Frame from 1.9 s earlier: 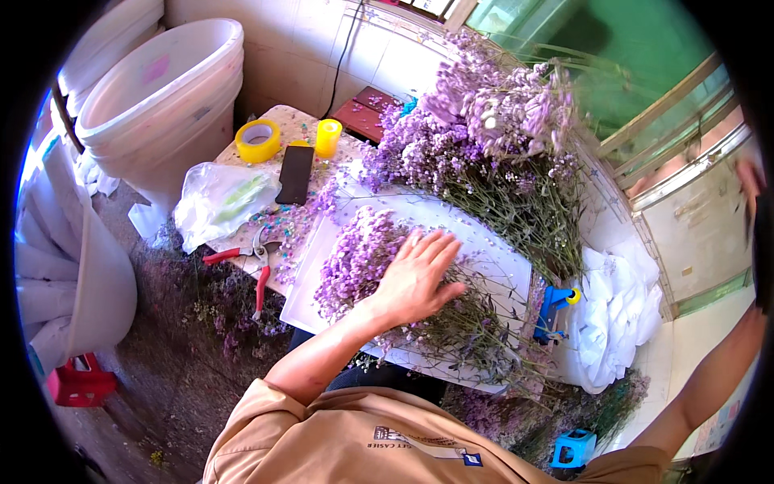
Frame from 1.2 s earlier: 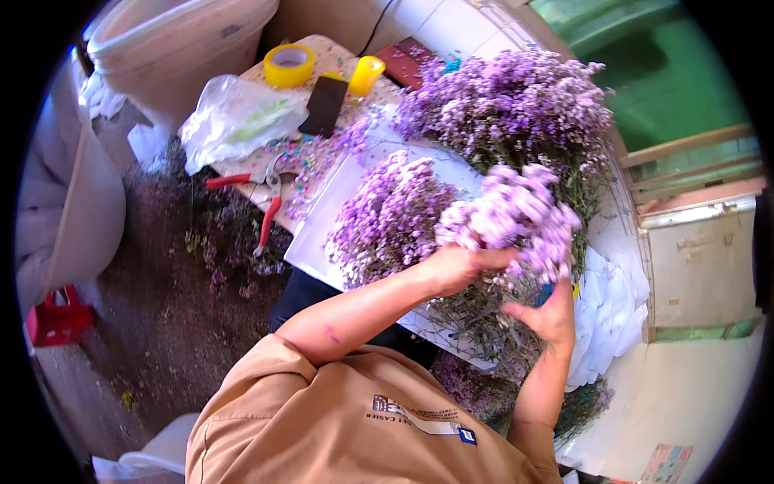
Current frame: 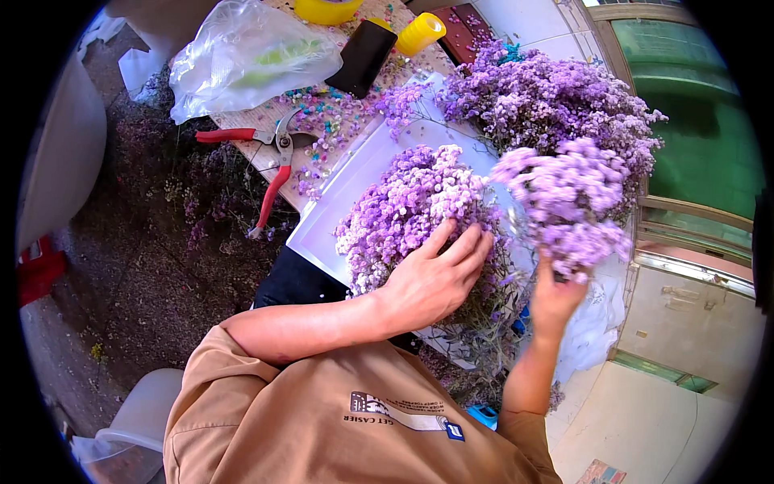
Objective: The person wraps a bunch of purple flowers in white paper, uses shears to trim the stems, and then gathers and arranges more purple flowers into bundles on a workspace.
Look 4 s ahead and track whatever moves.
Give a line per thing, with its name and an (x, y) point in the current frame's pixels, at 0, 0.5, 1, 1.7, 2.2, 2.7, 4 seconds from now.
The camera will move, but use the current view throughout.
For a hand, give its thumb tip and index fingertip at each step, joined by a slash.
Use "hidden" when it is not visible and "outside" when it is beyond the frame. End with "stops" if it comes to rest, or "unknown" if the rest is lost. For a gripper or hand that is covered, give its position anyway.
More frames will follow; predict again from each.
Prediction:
large purple flower bouquet: (435, 236) (435, 236) (435, 236) (435, 236) (435, 236) (435, 236) (445, 254)
small bunch of purple flowers: (566, 212) (459, 205) hidden hidden hidden hidden hidden
left hand: (458, 288)/(477, 255) (492, 282)/(509, 242) (451, 260)/(454, 225) (455, 247)/(467, 214) (448, 239)/(461, 209) (446, 244)/(461, 214) (495, 281)/(525, 259)
right hand: (537, 250)/(565, 227) (482, 261)/(490, 230) (420, 299)/(461, 248) (461, 353)/(543, 309) (475, 347)/(521, 325) (463, 347)/(507, 312) (513, 336)/(516, 329)

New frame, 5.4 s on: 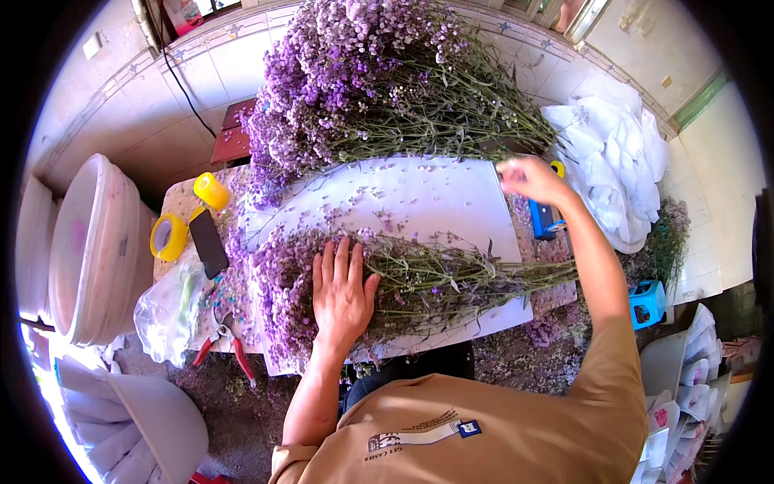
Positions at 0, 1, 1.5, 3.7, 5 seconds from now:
small bunch of purple flowers: hidden hidden (394, 65) (459, 113) (347, 249)
left hand: (373, 276)/(356, 246) (376, 280)/(361, 247) (377, 278)/(362, 247) (455, 207)/(428, 143) (388, 338)/(377, 303)
right hand: (504, 195)/(497, 173) (462, 145)/(454, 134) (484, 129)/(480, 124) (639, 329)/(638, 312) (405, 281)/(375, 253)

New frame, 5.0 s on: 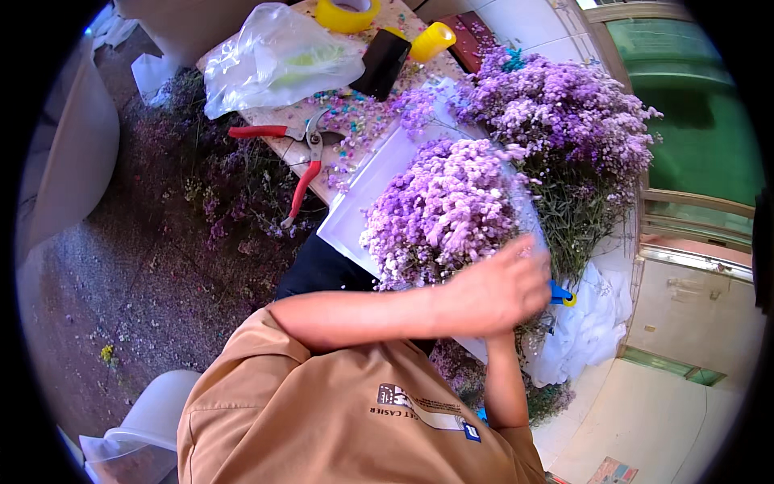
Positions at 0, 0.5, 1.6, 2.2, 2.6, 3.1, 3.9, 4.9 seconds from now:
stray flower stem: hidden hidden (487, 312) (468, 306) (471, 298) (536, 390) (480, 355) (471, 363)
left hand: (515, 314)/(542, 291) (479, 270)/(497, 237) (479, 229)/(489, 205) (478, 224)/(486, 201) (474, 221)/(483, 197) (474, 222)/(482, 198) (475, 227)/(489, 207) (472, 219)/(482, 198)
right hand: (483, 271)/(506, 242) (467, 285)/(496, 257) (523, 357)/(527, 352) (512, 357)/(516, 360) (511, 354)/(511, 358) (538, 451)/(533, 450) (505, 350)/(498, 358) outside

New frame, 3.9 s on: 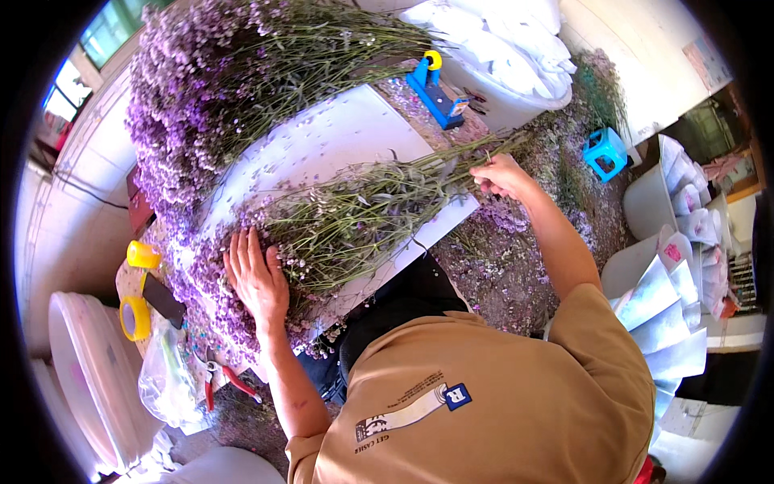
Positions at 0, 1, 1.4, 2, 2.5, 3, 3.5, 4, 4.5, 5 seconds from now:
large purple flower bouquet: (314, 236) (314, 236) (314, 236) (314, 236) (314, 236) (314, 236) (316, 239) (313, 230) (284, 240) (280, 241)
stray flower stem: (466, 206) (477, 215) (482, 218) (480, 292) outside hidden hidden hidden hidden hidden
left hand: (268, 249)/(250, 229) (262, 249)/(246, 232) (264, 244)/(248, 227) (373, 302)/(325, 239) outside/(198, 473) (244, 430)/(210, 426) (279, 252)/(252, 232) (246, 248)/(228, 235) (435, 181)/(414, 162) (429, 174)/(415, 170)
right hand: (471, 171)/(480, 181) (690, 187)/(687, 190) (498, 181)/(500, 186) (496, 223)/(470, 246) (380, 252)/(322, 167) (478, 185)/(460, 103) (461, 170)/(428, 142) (442, 170)/(434, 162) (445, 151)/(445, 145) (538, 135)/(514, 119)

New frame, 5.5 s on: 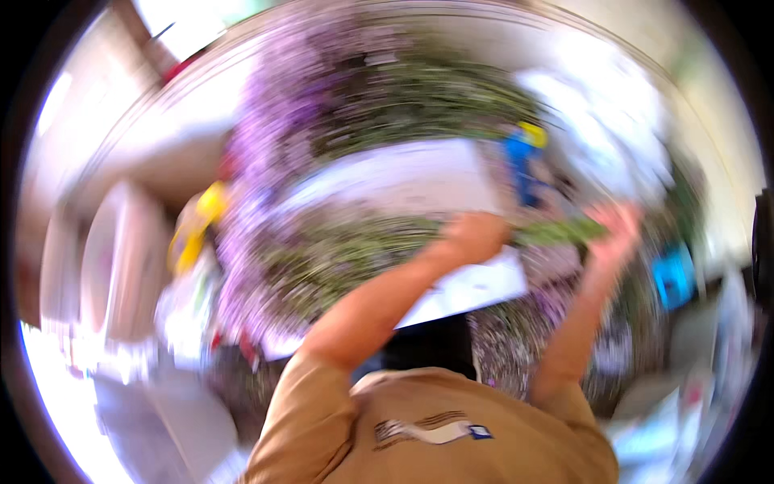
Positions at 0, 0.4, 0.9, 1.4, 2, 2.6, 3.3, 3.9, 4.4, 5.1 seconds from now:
large purple flower bouquet: (339, 260) (351, 250) (373, 254) (393, 259) (398, 263) (390, 280) (397, 279) (372, 256) (397, 246) (413, 231)
wide yellow tape roll: (185, 248) (185, 248) (185, 248) (196, 239) (147, 222) (184, 250) stops
left hand: (497, 248)/(491, 246) (508, 265)/(510, 219) (189, 288)/(186, 280) (195, 248)/(193, 244) (158, 229)/(151, 223) (235, 234)/(211, 219) (215, 230)/(199, 218) (149, 362)/(146, 319) unknown
right hand: (623, 204)/(618, 204) (625, 190)/(625, 214) (617, 204)/(618, 224) (625, 207)/(625, 226) (619, 207)/(619, 225) (611, 210)/(613, 228) (621, 213)/(614, 215) (592, 211)/(586, 223) (578, 209)/(572, 222) (577, 200)/(571, 209)

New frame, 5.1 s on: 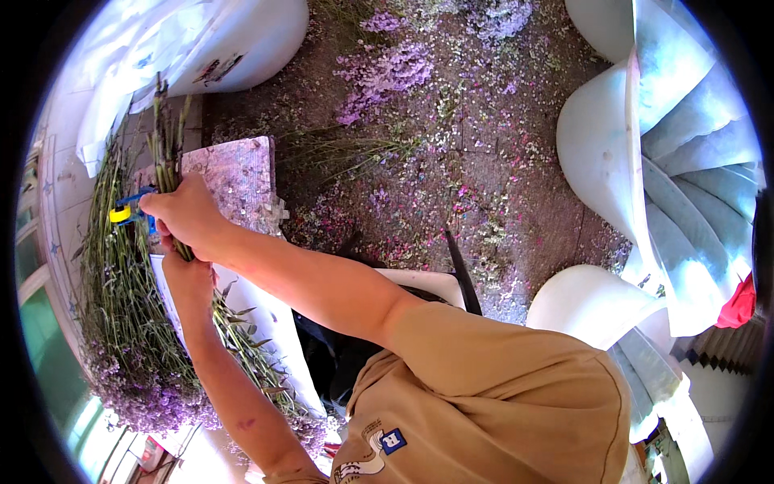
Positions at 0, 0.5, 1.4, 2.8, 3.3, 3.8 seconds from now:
large purple flower bouquet: (236, 339) (241, 342) (237, 388) (277, 401) (288, 433) (283, 420)
left hand: (207, 238)/(196, 229) (219, 245)/(216, 254) (231, 233)/(229, 228) (307, 449)/(301, 413) (297, 439)/(287, 421) (294, 440)/(284, 416)
right hand: (146, 203)/(157, 218) (153, 198)/(160, 207) (243, 228)/(241, 211) (227, 392)/(229, 369) (285, 460)/(269, 428) (282, 417)/(268, 412)

